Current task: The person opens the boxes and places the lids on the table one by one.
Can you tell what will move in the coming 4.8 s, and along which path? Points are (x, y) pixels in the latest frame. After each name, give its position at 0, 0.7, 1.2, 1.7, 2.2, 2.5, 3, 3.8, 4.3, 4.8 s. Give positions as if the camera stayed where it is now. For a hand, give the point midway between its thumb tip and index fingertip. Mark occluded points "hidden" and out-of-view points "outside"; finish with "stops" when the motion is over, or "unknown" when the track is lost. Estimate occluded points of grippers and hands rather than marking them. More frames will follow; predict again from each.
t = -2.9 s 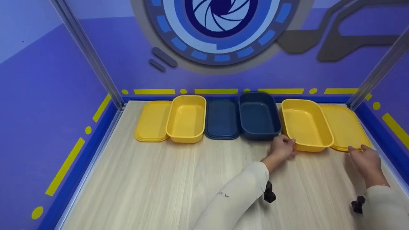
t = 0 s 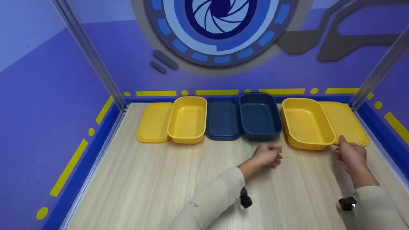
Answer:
large yellow box: (308, 123) (308, 123) (308, 123) (306, 121) (304, 117) (304, 114) stops
left hand: (283, 152) (223, 153) (190, 147) (187, 139) (187, 134) (188, 131) (188, 130) (196, 147) (201, 166) (196, 163)

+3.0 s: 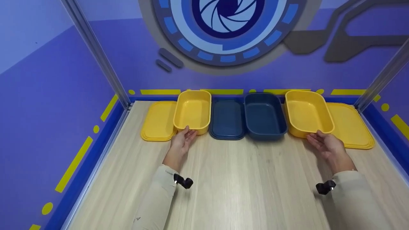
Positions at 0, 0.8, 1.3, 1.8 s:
left hand: (192, 129) (200, 146) (205, 165) (200, 163)
right hand: (317, 133) (313, 140) (294, 149) (266, 138)

